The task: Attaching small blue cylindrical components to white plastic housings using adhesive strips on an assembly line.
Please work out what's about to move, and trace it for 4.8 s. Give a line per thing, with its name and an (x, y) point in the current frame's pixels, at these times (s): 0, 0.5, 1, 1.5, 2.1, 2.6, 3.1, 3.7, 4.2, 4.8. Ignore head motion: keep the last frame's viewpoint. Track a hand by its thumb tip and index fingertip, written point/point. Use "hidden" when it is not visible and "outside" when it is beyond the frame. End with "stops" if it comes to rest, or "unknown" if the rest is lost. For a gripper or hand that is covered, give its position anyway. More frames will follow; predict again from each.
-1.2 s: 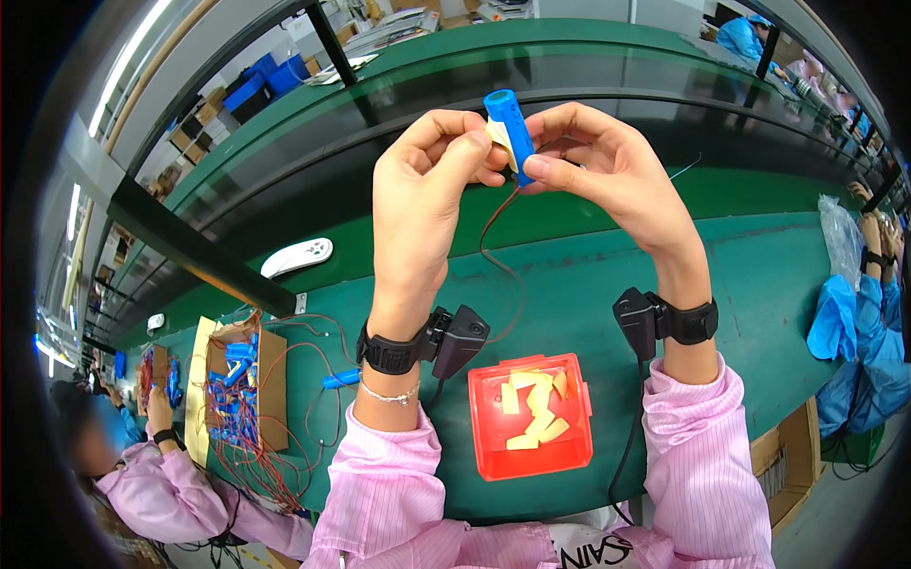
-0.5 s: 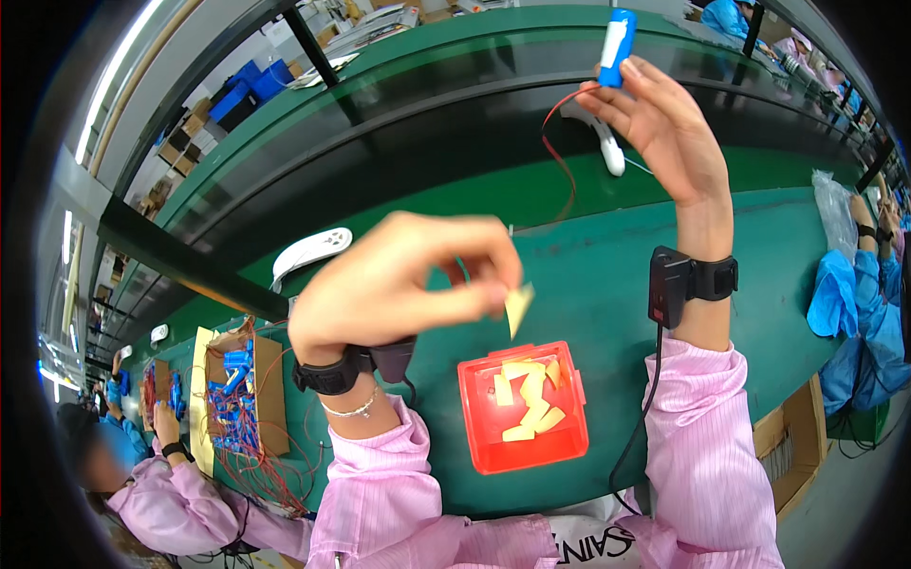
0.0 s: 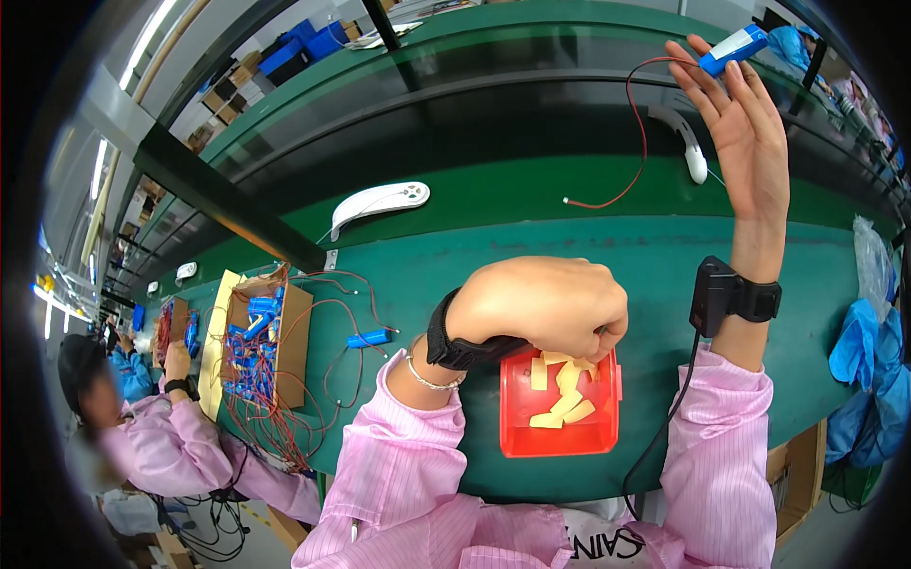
blue cylindrical battery with red wire: (733, 50) (717, 48) (691, 49) (680, 53) (547, 117) (570, 102) (613, 97) (517, 132) (492, 154) (485, 158)
white plastic housing: (379, 202) (414, 190) (444, 185) (475, 193) (530, 147) (561, 128) (596, 130) (477, 139) (474, 137) (469, 135)
left hand: (587, 344)/(590, 350) (407, 194)/(398, 166) (433, 184)/(432, 173) (468, 149)/(466, 165) (467, 85)/(514, 102) (495, 71)/(557, 77) (489, 84)/(559, 86) (440, 103)/(483, 86) (437, 110)/(486, 90) (429, 114)/(479, 98)
right hand: (739, 66)/(705, 46) (737, 73)/(704, 48) (713, 71)/(680, 52) (702, 73)/(668, 57) (564, 119)/(539, 122) (606, 115)/(558, 101) (654, 116)/(591, 103) (538, 154)/(535, 137) (517, 174)/(522, 147) (510, 186)/(513, 154)

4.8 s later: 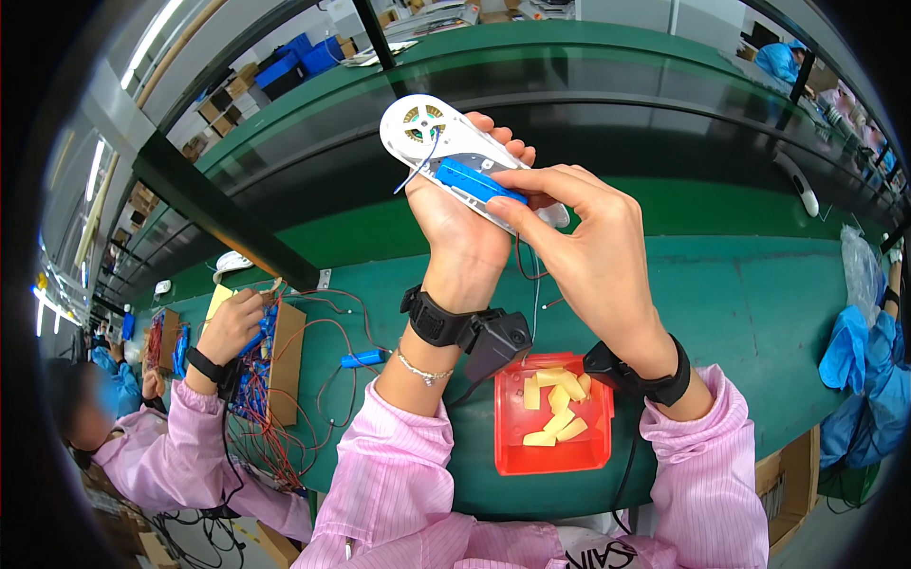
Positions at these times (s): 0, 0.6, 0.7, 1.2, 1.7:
blue cylindrical battery with red wire: (480, 185) (474, 193) (474, 190) (486, 184) (543, 138)
white plastic housing: (467, 164) (455, 167) (451, 164) (465, 152) (515, 115)
left hand: (424, 139)/(473, 124) (415, 145)/(472, 129) (410, 137)/(459, 120) (431, 131)/(497, 112) (478, 126)/(474, 95)
right hand: (503, 212)/(506, 180) (509, 229)/(509, 197) (503, 231)/(503, 186) (502, 217)/(504, 165) (550, 162)/(551, 127)

